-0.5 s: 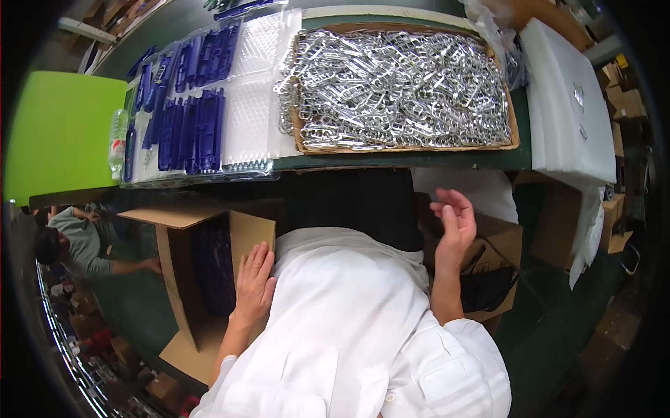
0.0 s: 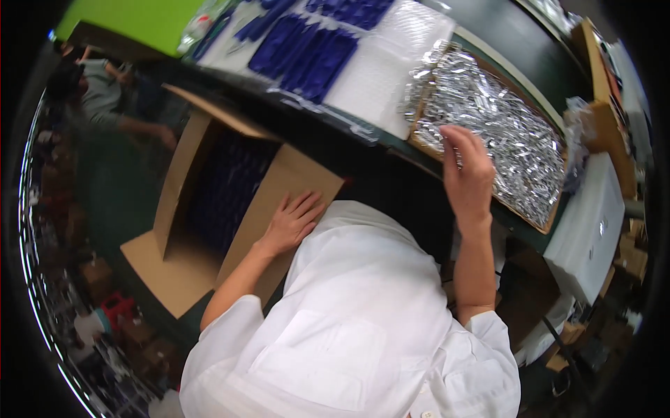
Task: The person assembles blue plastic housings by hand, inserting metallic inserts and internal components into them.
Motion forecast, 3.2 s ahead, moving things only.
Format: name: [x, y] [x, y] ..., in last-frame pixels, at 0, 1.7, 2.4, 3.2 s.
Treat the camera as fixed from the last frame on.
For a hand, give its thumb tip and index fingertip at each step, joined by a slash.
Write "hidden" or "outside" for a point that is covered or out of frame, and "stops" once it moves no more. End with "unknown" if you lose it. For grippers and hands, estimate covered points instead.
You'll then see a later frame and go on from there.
blue plastic housing: hidden hidden [359, 187] [409, 204]
small silver metal insert: [445, 136] [481, 127] [496, 160] [417, 242]
left hand: [313, 224]/[320, 205] [248, 169]/[247, 164] [318, 190]/[329, 178] [386, 198]/[413, 191]
right hand: [446, 143]/[446, 133] [474, 128]/[480, 125] [510, 164]/[499, 150] [425, 245]/[422, 239]

